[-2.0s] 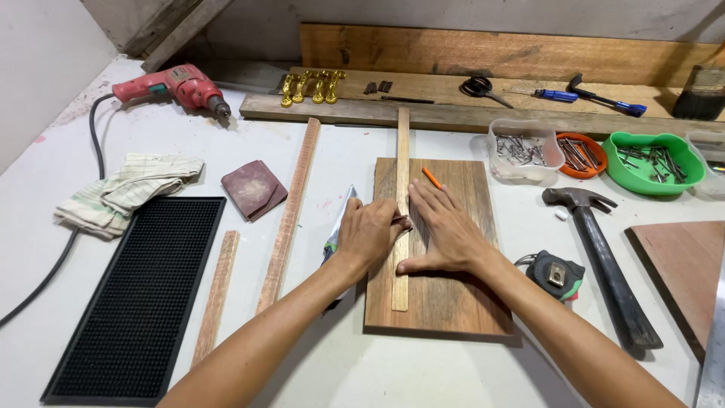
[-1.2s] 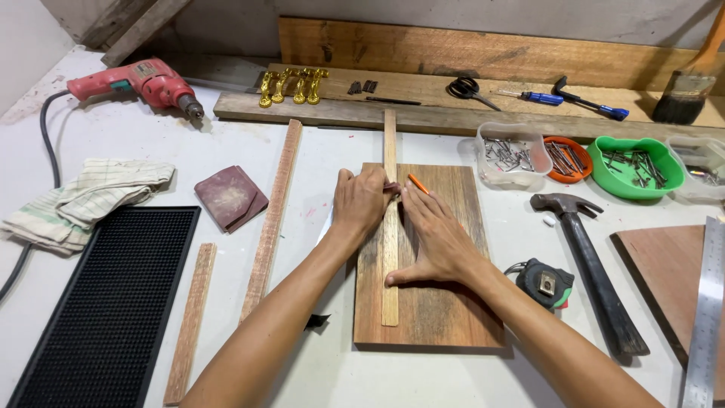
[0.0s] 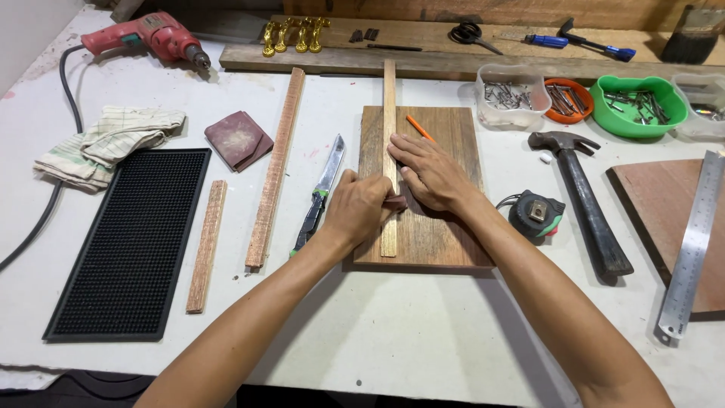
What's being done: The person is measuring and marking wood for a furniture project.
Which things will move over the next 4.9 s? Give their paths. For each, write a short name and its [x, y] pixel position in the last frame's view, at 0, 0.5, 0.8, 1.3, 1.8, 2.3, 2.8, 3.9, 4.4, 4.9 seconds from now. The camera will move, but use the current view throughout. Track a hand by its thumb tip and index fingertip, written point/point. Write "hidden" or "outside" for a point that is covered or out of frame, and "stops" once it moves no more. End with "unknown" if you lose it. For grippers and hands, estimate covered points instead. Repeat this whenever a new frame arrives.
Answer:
long pale wooden strip: [390, 154] [389, 151] [387, 141] [388, 135] [388, 147] [388, 151] [385, 141] [387, 157] [390, 152] [380, 152]
maroon sandpaper piece with pale backing: [394, 203] [394, 209] [393, 157] [392, 106] [396, 157] [391, 182] [390, 114] [390, 207] [391, 170] [401, 195]
left hand: [408, 204]/[385, 204] [408, 210]/[384, 210] [396, 154]/[383, 155] [400, 95]/[383, 102] [395, 148]/[385, 154] [398, 181]/[381, 186] [397, 103]/[379, 112] [400, 210]/[380, 209] [392, 173]/[379, 174] [400, 174]/[392, 161]
right hand: [405, 169]/[391, 145] [405, 167]/[391, 143] [384, 201]/[399, 121] [382, 201]/[408, 114] [385, 205]/[408, 118] [388, 216]/[397, 139] [383, 210]/[406, 120] [396, 237]/[392, 149] [390, 213]/[399, 158] [399, 236]/[403, 160]

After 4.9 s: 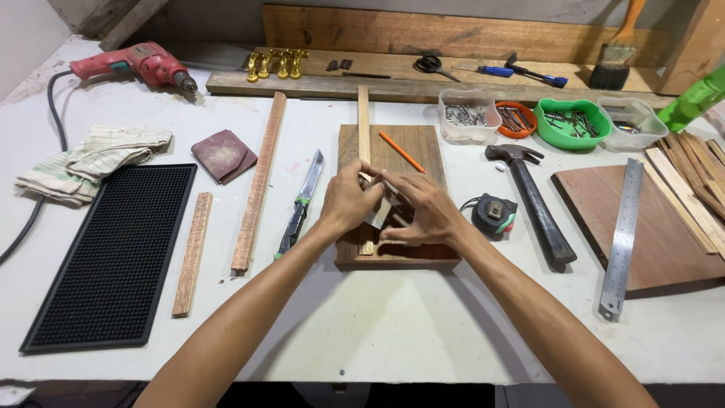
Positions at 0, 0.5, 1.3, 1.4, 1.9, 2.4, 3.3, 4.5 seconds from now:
long pale wooden strip: [365, 163] [365, 163] [362, 159] [362, 158] [363, 174] [369, 216] [364, 222] [364, 222]
maroon sandpaper piece with pale backing: [381, 206] [415, 212] [424, 220] [424, 220] [424, 220] [424, 220] [412, 207] [404, 171]
left hand: [381, 185]/[372, 174] [415, 189]/[411, 185] [364, 168]/[351, 115] [363, 170]/[354, 117] [363, 184]/[357, 129] [369, 225]/[364, 161] [408, 191]/[395, 166] [409, 167]/[416, 153]
right hand: [382, 242]/[384, 171] [416, 239]/[417, 178] [374, 164]/[373, 112] [372, 164]/[370, 113] [369, 180]/[369, 131] [376, 222]/[374, 161] [430, 236]/[418, 164] [428, 160]/[427, 153]

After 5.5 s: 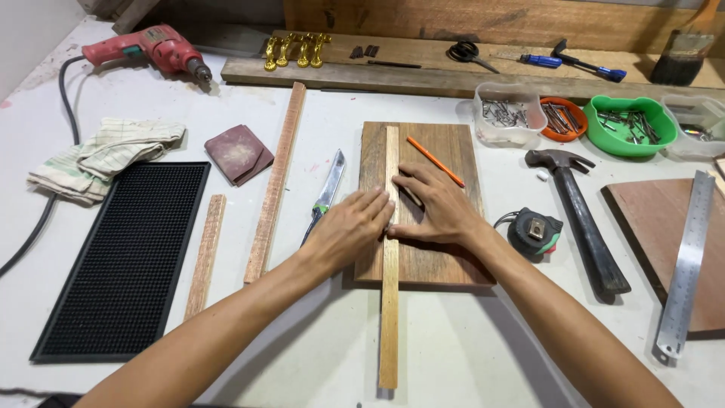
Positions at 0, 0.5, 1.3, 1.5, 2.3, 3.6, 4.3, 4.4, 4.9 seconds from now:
long pale wooden strip: [391, 247] [391, 218] [399, 249] [398, 246] [394, 226] [395, 217] [393, 246] stops
maroon sandpaper piece with pale backing: [379, 211] [375, 169] [379, 219] [381, 207] [382, 132] [387, 130] [388, 198] [387, 206] [401, 194]
left hand: [378, 224]/[389, 199] [377, 186]/[394, 164] [400, 245]/[396, 242] [399, 234]/[403, 216] [392, 138]/[397, 135] [391, 136]/[399, 133] [389, 214]/[400, 204] [392, 230]/[400, 216] [393, 198]/[403, 185]
right hand: [392, 234]/[397, 177] [388, 242]/[409, 150] [401, 248]/[406, 172] [399, 248]/[404, 168] [393, 248]/[413, 154] [391, 247]/[415, 154] [394, 246]/[410, 164] [395, 244]/[406, 173] [413, 205]/[412, 195]

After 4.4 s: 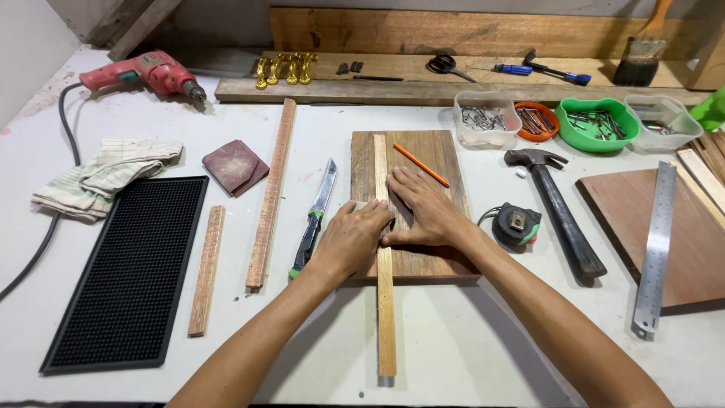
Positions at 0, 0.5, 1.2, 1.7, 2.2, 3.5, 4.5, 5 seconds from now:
long pale wooden strip: [384, 247] [386, 242] [386, 242] [386, 242] [386, 242] [373, 243] [380, 189] [325, 171]
maroon sandpaper piece with pale backing: [375, 209] [388, 197] [532, 228] [546, 254] [539, 257] stops
left hand: [381, 231]/[388, 217] [381, 200]/[390, 187] [525, 217]/[526, 195] [539, 245]/[539, 226] [526, 252]/[519, 230] [382, 193]/[364, 196] [388, 193]/[383, 185] [363, 182]/[354, 170]
right hand: [385, 244]/[392, 177] [400, 206]/[399, 197] [542, 219]/[543, 205] [552, 242]/[551, 226] [545, 252]/[552, 233] [393, 192]/[377, 175] [438, 163]/[431, 150] [393, 181]/[381, 161]

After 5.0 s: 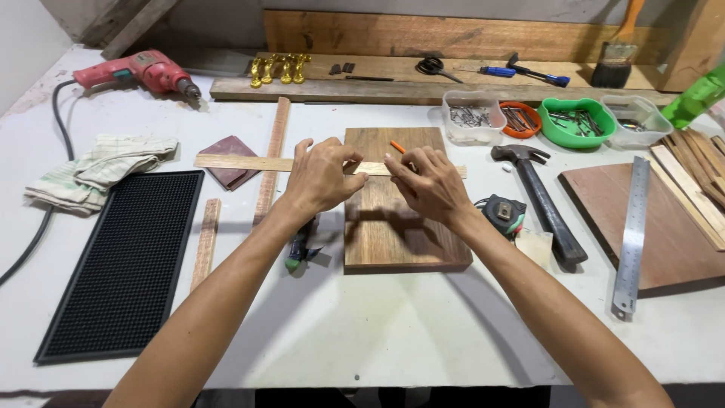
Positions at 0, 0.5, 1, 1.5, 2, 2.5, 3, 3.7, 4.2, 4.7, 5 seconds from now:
long pale wooden strip: [331, 167] [258, 174] [305, 184] [321, 194] [323, 193] [327, 196] stops
orange pencil: [403, 152] [403, 152] [403, 152] [403, 152] [403, 152] [403, 152] [424, 166] [450, 152] [464, 196] [460, 203] [466, 199]
left hand: [367, 178]/[357, 167] [305, 183]/[301, 169] [349, 193]/[345, 181] [355, 202]/[351, 199] [364, 205]/[356, 189] [407, 184]/[407, 174] [413, 158]/[412, 164] [449, 167]/[447, 160] [447, 195]/[454, 186] [448, 197]/[448, 194] [458, 195]/[462, 181]
right hand: [395, 178]/[385, 158] [325, 183]/[315, 160] [371, 195]/[359, 175] [380, 202]/[382, 198] [387, 209]/[387, 197] [438, 178]/[440, 169] [430, 175]/[433, 172] [460, 182]/[459, 175] [464, 206]/[457, 189] [457, 213]/[455, 198] [481, 208]/[483, 189]

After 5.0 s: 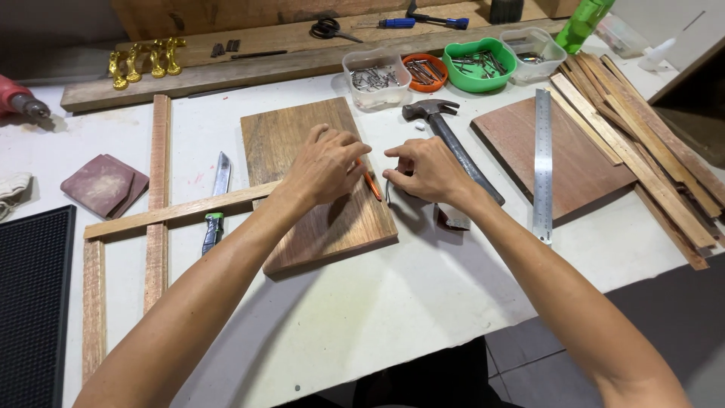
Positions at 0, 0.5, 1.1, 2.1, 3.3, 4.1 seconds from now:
black and green tape measure: [412, 190] [423, 178] [441, 165] [327, 147] [254, 176] [267, 176]
left hand: [364, 166]/[366, 150] [428, 205]/[416, 151] [432, 195]/[444, 145] [347, 158]/[336, 132] [273, 184]/[274, 161] [278, 178]/[280, 178]
right hand: [388, 175]/[387, 154] [450, 167]/[438, 153] [462, 160]/[455, 147] [347, 142]/[346, 139] [313, 168]/[323, 167] [348, 164]/[359, 161]

